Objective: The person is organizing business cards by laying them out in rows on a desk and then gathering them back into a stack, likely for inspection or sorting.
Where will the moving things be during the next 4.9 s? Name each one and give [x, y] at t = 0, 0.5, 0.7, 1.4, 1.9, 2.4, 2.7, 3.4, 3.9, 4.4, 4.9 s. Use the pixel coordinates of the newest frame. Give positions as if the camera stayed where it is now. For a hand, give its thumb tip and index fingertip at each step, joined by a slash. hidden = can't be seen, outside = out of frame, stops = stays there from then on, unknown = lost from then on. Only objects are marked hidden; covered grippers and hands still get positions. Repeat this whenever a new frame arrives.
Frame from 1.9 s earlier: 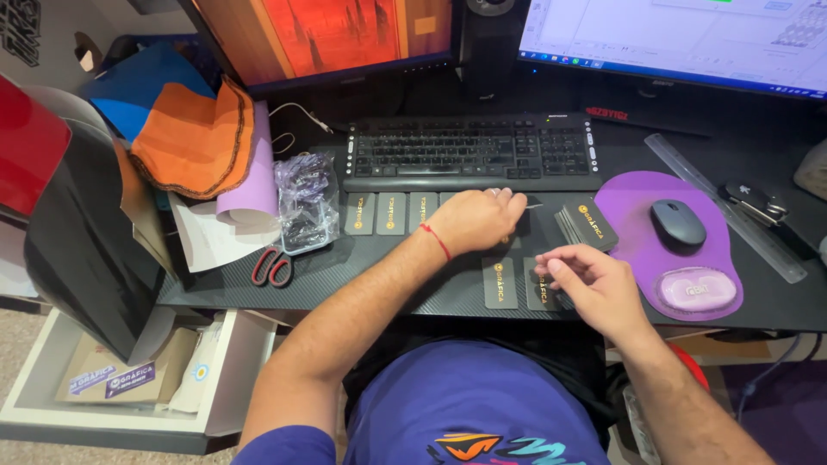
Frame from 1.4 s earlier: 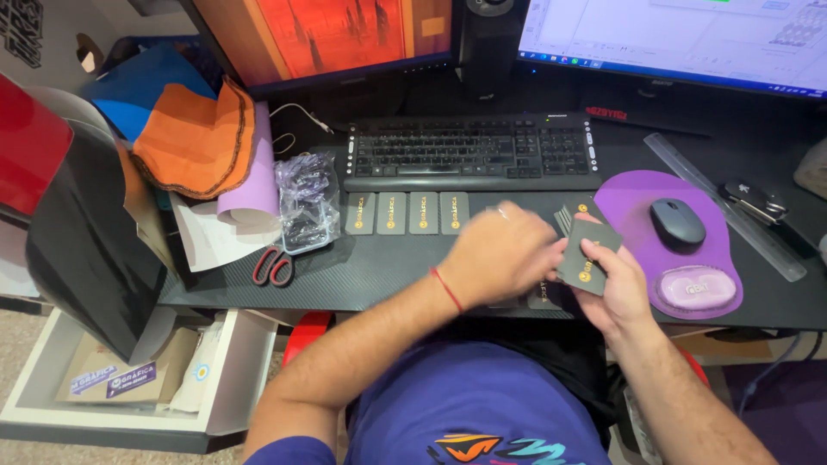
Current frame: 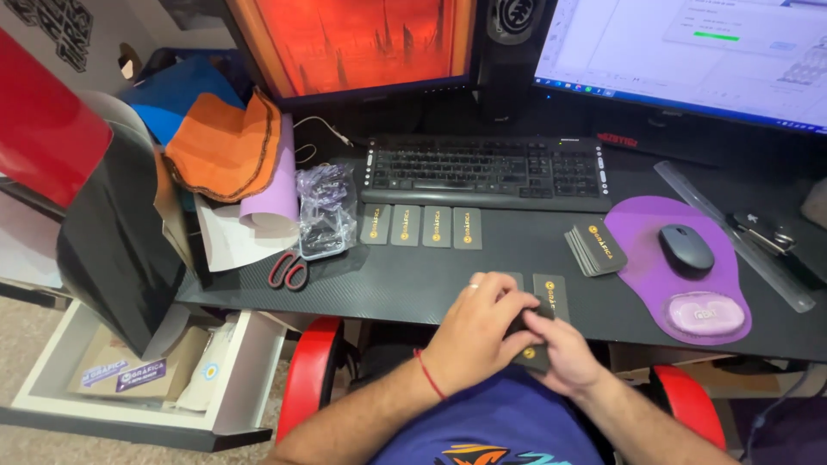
small stack of black business cards: [532, 344] [517, 366] [509, 366] [510, 359] [515, 361] [521, 363] [517, 358] [514, 345] [520, 307] [506, 294] [500, 233]
left hand: [533, 335]/[533, 304] [512, 397]/[537, 314] [517, 408]/[534, 313] [518, 400]/[532, 316] [524, 400]/[536, 332] [512, 389]/[539, 327] [520, 381]/[535, 322] [504, 360]/[527, 307] [510, 334]/[508, 337] [503, 324]/[505, 323] [495, 305]/[491, 301]
right hand: [526, 315]/[505, 306] [509, 327]/[497, 329] [514, 322]/[502, 323] [515, 329]/[499, 319] [527, 334]/[507, 314] [540, 342]/[532, 326] [534, 356]/[510, 331] [517, 332]/[523, 326] [533, 306]/[542, 311] [515, 326]/[516, 322] [503, 250]/[511, 247]

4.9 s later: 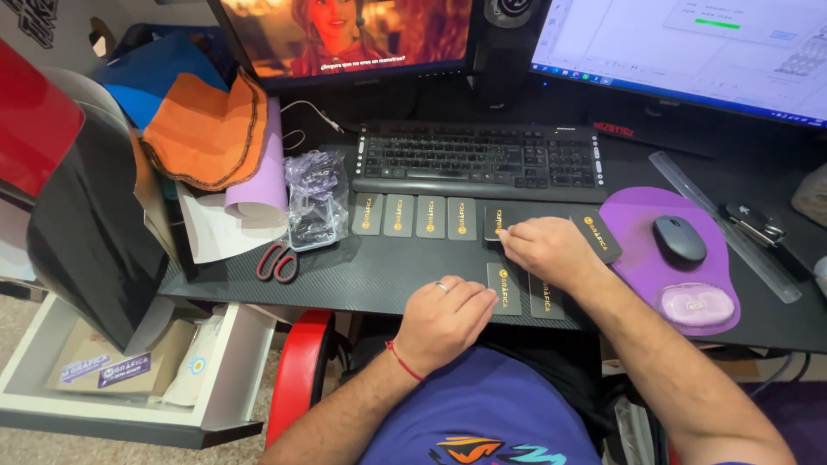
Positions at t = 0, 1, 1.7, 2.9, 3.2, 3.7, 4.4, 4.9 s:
fanned pile of black business cards: [598, 236] [598, 236] [580, 232] [605, 290] [618, 304] stops
small stack of black business cards: [504, 288] [504, 288] [504, 288] [504, 288] [521, 319] [510, 335] [522, 339] [532, 369]
left hand: [495, 299]/[491, 295] [496, 305]/[493, 303] [501, 309]/[496, 308] [519, 343]/[515, 273] [510, 348]/[514, 294] [499, 331]/[497, 318] [534, 376]/[509, 322] [510, 372]/[540, 318]
right hand: [501, 242]/[509, 238] [555, 219]/[552, 207] [566, 245]/[574, 211] [575, 291]/[589, 247] [547, 322]/[549, 290] [504, 337]/[516, 327] [521, 339]/[534, 329] [536, 364]/[518, 339]

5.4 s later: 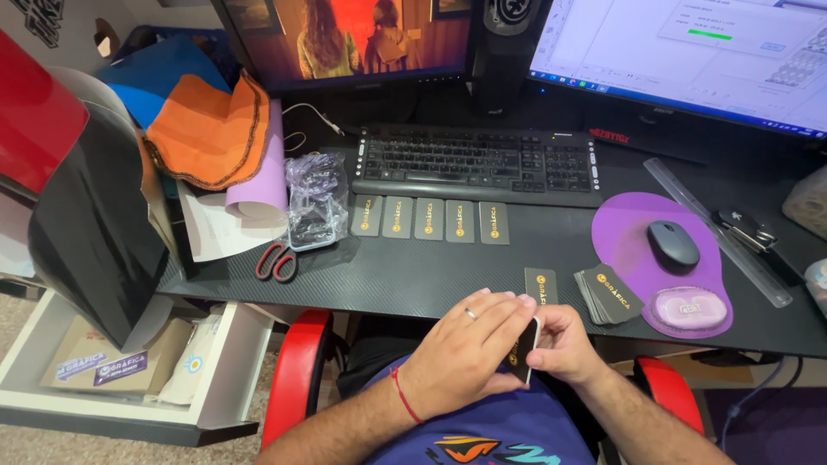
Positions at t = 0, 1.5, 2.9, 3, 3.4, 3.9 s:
small stack of black business cards: [522, 350] [511, 325] [509, 293] [523, 262] [535, 225] [528, 226]
left hand: [522, 382]/[532, 307] [509, 350]/[518, 296] [512, 325]/[493, 253] [516, 326]/[487, 249] [508, 313]/[496, 258] [508, 315]/[499, 265]
right hand: [531, 358]/[531, 344] [527, 332]/[539, 328] [525, 294]/[526, 287] [541, 264]/[541, 259] [551, 225]/[550, 216] [539, 231]/[548, 214]

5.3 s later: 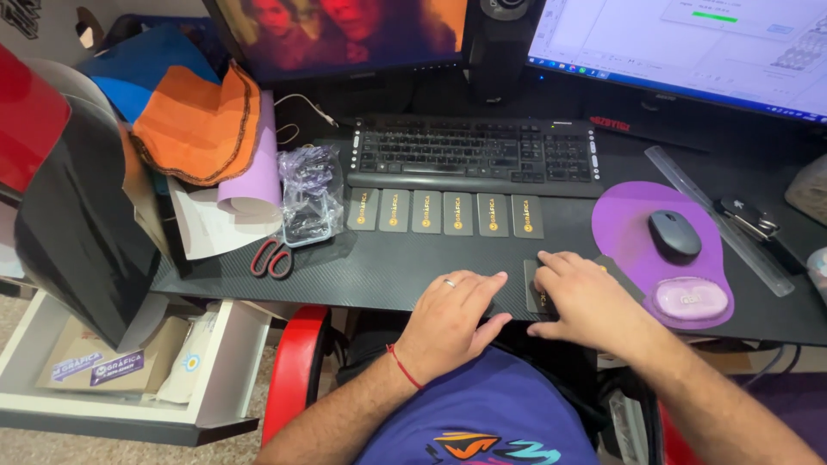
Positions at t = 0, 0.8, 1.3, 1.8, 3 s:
small stack of black business cards: [538, 287] [536, 312] [507, 294] [528, 312] [539, 356]
left hand: [505, 313]/[505, 276] [500, 307]/[496, 275] [484, 294]/[468, 248] [505, 309]/[487, 264] [502, 336]/[517, 336]
right hand: [536, 331]/[546, 293] [540, 335]/[531, 317] [540, 307]/[537, 287] [513, 347]/[524, 315] [547, 366]/[533, 344]

